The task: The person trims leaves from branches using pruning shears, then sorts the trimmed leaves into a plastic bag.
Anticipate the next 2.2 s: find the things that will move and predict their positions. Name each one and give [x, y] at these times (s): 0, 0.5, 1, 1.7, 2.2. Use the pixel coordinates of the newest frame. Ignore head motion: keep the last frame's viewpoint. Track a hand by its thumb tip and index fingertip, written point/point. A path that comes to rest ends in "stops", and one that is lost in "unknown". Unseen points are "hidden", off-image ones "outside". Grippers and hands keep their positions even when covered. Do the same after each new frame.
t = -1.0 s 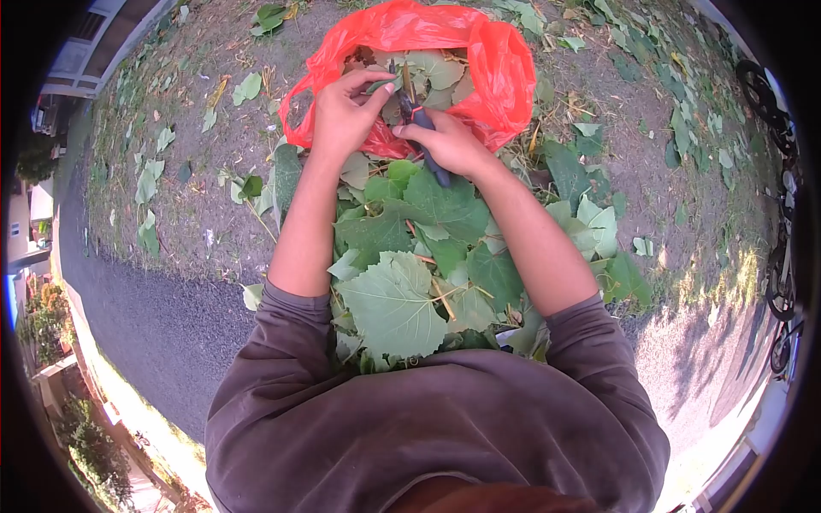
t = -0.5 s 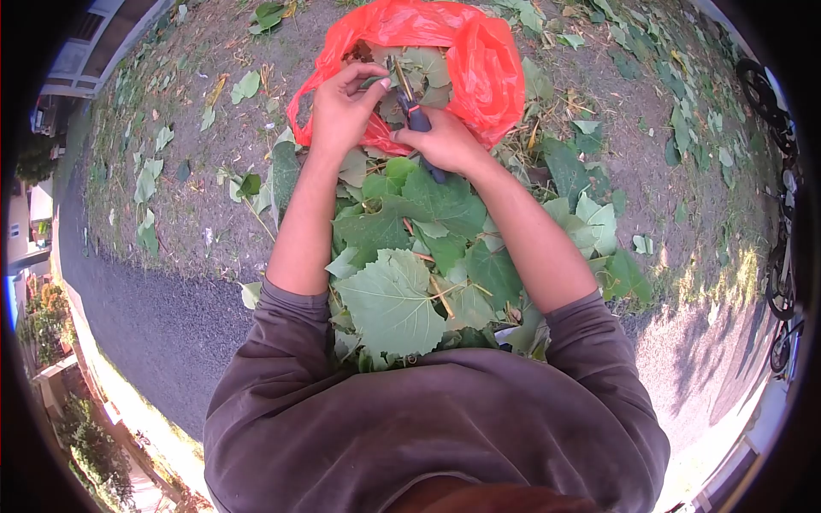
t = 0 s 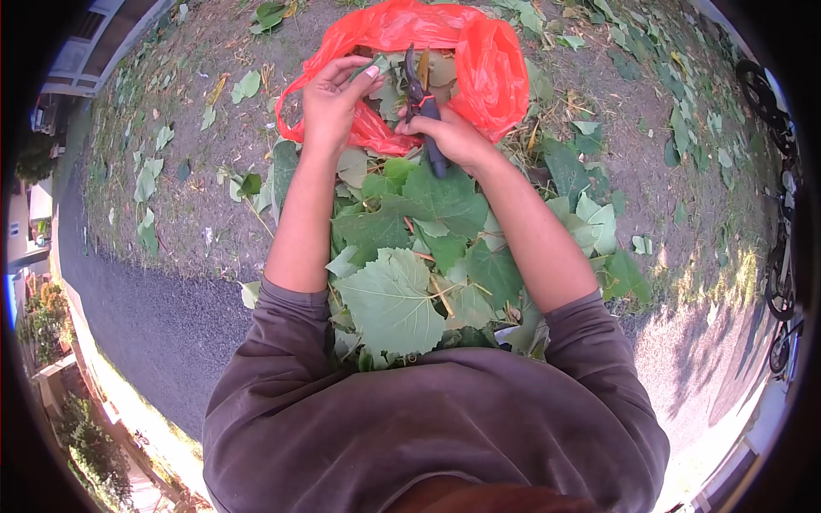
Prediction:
dark-handled pruning shears: [425, 108] [411, 120] stops
left hand: [371, 70]/[368, 59] [387, 85]/[385, 75] [385, 82]/[384, 73] [374, 74]/[370, 62] [383, 83]/[380, 73]
right hand: [406, 125]/[400, 117] [398, 139]/[396, 124] [391, 133]/[410, 132] [390, 137]/[396, 125] [389, 135]/[397, 121]

